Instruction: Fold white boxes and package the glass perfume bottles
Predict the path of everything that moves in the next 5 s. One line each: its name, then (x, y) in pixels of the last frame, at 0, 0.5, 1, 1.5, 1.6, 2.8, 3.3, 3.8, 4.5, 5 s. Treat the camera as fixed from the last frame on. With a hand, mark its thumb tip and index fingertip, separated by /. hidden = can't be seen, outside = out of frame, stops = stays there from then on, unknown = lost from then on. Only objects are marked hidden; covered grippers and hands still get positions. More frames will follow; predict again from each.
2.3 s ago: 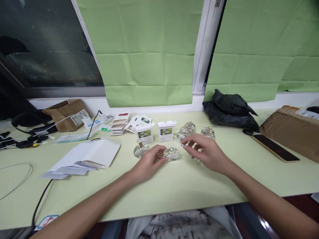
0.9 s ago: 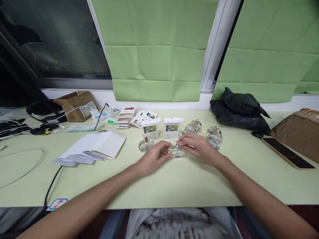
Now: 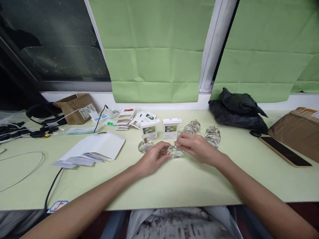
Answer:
silver bottle cap: (204, 158) (204, 158) (204, 158) (204, 158) (204, 158) (176, 144) stops
right hand: (180, 146)/(178, 151) (180, 146)/(179, 150) (182, 147)/(179, 143) (204, 161)/(203, 155) (204, 163)/(203, 158) (179, 147)/(175, 146) (178, 148)/(176, 148) (179, 148)/(176, 148) (177, 149)/(174, 141) (175, 152)/(174, 144)

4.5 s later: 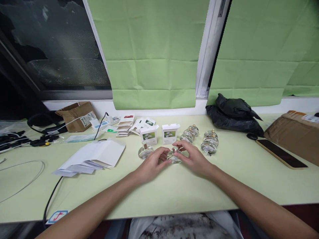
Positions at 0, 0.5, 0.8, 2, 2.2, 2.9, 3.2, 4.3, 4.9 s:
silver bottle cap: (175, 149) (176, 150) (176, 149) (176, 149) (176, 149) (176, 149) (175, 149) (176, 144) (176, 143)
left hand: (172, 160)/(172, 154) (172, 161)/(172, 154) (171, 161)/(171, 154) (168, 160)/(169, 154) (168, 160)/(169, 154) (167, 160)/(169, 154) (149, 151)/(151, 147) (140, 138)/(142, 125) (147, 138)/(144, 133)
right hand: (176, 154)/(173, 146) (174, 157)/(173, 149) (175, 158)/(173, 151) (182, 157)/(173, 147) (181, 157)/(173, 147) (178, 159)/(173, 147) (177, 159)/(173, 147) (177, 153)/(175, 141) (158, 164)/(152, 150)

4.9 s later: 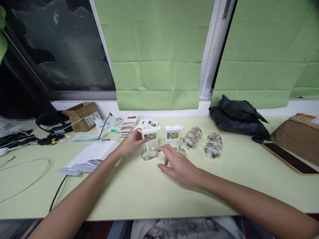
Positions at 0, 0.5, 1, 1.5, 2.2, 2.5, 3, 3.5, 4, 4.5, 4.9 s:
round glass perfume bottle: (149, 154) (148, 155) (169, 171) (166, 131) (160, 142) (159, 147) (166, 159) (166, 159) (163, 154) hidden hidden
white perfume box with green picture: (151, 137) (139, 133) (153, 147) (161, 149) (161, 153) (162, 156) (158, 153) (157, 152) (165, 159) (159, 156) (159, 156)
left hand: (150, 139)/(146, 134) (138, 137)/(133, 130) (144, 149)/(145, 140) (153, 156)/(155, 145) (155, 156)/(155, 149) (154, 158)/(154, 150) (154, 161)/(152, 158) (153, 160)/(151, 159) (156, 160)/(156, 152) (155, 157)/(152, 154) (155, 157)/(153, 152)
right hand: (161, 165)/(155, 152) (149, 155)/(147, 148) (173, 169)/(173, 165) (172, 131)/(172, 124) (166, 142)/(162, 132) (168, 147)/(162, 139) (181, 164)/(176, 167) (181, 165)/(179, 172) (174, 156)/(169, 152) (163, 144)/(164, 146) (162, 147)/(162, 146)

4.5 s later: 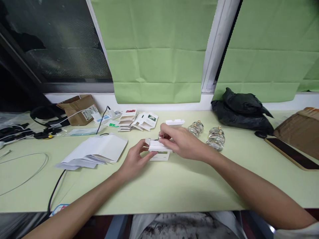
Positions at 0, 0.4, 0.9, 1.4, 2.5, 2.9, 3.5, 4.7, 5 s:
left hand: (155, 152)/(152, 148) (155, 152)/(153, 147) (155, 152)/(153, 147) (155, 153)/(154, 145) (155, 152)/(149, 150) (153, 155)/(150, 146) (152, 158)/(148, 145) (149, 155)/(153, 149) (149, 155)/(152, 149)
right hand: (164, 139)/(164, 141) (163, 142)/(162, 141) (161, 143)/(160, 145) (160, 145)/(160, 148) (169, 146)/(161, 136) (170, 146)/(166, 142) (170, 150)/(167, 151) (173, 149)/(176, 141) (176, 149)/(178, 142)

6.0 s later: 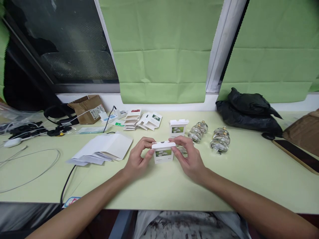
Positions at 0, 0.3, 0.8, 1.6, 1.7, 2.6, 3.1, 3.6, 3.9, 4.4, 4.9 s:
white perfume box with green picture: (163, 153) (164, 153) (164, 152) (165, 160) (165, 160) (167, 157) (164, 158) (163, 158) (163, 159) (161, 155) (157, 147)
left hand: (152, 150)/(153, 150) (152, 150)/(153, 151) (155, 151)/(151, 148) (159, 167)/(159, 155) (160, 168)/(158, 155) (167, 172)/(169, 142) (168, 175)/(173, 147) (167, 172)/(171, 148) (168, 174)/(172, 149) (165, 165)/(169, 143) (150, 145)/(156, 137)
right hand: (174, 150)/(174, 140) (176, 149)/(171, 141) (175, 151)/(170, 145) (176, 158)/(171, 154) (176, 158)/(171, 154) (177, 152)/(171, 152) (175, 158)/(169, 154) (174, 160)/(167, 155) (173, 161)/(167, 156) (171, 166)/(164, 154) (170, 152)/(157, 140)

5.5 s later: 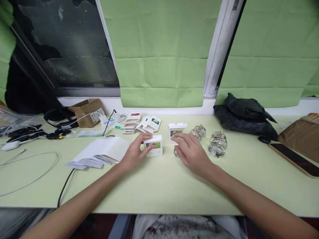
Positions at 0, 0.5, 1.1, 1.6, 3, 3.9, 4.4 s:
round glass perfume bottle: (177, 152) (177, 152) (181, 151) (182, 151) (183, 140) (176, 144) hidden
white perfume box with green picture: (154, 146) (157, 136) stops
white perfume box with green picture: (176, 131) (176, 131) (176, 131) (176, 131) (179, 154) stops
silver bottle cap: (183, 142) (183, 142) (183, 143) (184, 143) (192, 132) hidden hidden
left hand: (153, 146)/(152, 138) (157, 136)/(159, 128) (158, 138)/(159, 127) (175, 133)/(174, 121) (169, 153)/(178, 151) (175, 152)/(172, 142) (175, 151)/(170, 139)
right hand: (179, 147)/(171, 140) (187, 147)/(185, 139) (182, 153)/(182, 143) (183, 153)/(183, 149) (187, 142)/(186, 134) (183, 145)/(180, 147) (183, 144)/(177, 151)

